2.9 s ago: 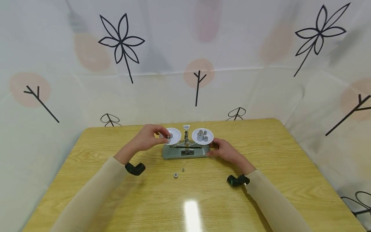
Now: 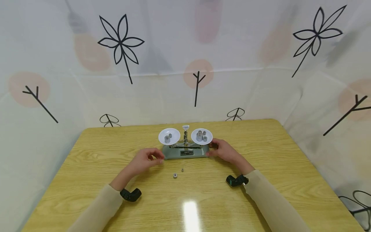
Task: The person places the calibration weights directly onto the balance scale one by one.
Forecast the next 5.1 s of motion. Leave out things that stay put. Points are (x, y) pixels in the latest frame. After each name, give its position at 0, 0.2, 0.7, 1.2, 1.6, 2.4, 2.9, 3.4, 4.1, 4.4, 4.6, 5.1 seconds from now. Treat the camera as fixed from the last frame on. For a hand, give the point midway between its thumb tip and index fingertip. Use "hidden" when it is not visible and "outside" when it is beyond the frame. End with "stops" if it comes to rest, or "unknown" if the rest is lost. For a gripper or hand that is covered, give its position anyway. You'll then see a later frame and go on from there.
medium steel calibration weight: (175, 176) (175, 176) (175, 176) (176, 178) (176, 179) (175, 179) (175, 180) (174, 178) (172, 171) (170, 169) (169, 167) (167, 162)
left hand: (169, 160) (172, 165) (180, 175) (182, 179) (182, 180) (182, 181) (181, 181) (180, 180) (178, 174) (176, 171) (175, 169) (172, 165)

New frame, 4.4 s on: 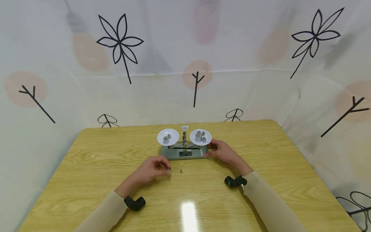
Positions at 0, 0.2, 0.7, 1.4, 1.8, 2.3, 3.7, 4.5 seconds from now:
medium steel calibration weight: (169, 169) (168, 167) (165, 163) (159, 155) (157, 148) (160, 143) (164, 139) (163, 140)
left hand: (175, 172) (174, 170) (171, 165) (165, 157) (162, 150) (164, 144) (170, 141) (168, 141)

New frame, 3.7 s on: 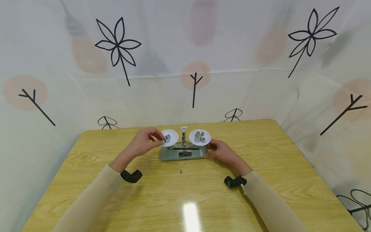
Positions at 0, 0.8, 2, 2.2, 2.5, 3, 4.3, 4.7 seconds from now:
left hand: (169, 142) (167, 142) (159, 148) (159, 151) (161, 155) (168, 161) (185, 172) (186, 175)

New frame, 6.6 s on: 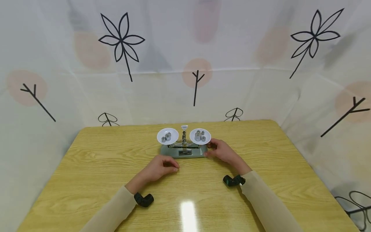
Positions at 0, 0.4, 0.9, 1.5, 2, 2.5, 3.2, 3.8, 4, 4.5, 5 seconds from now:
tiny steel calibration weight: (178, 169) (176, 166) (172, 162) (167, 157) (164, 151) (162, 145) (163, 139) (165, 139) (165, 139) (164, 138) hidden
left hand: (183, 170) (180, 167) (177, 163) (171, 158) (168, 153) (167, 146) (168, 141) stops

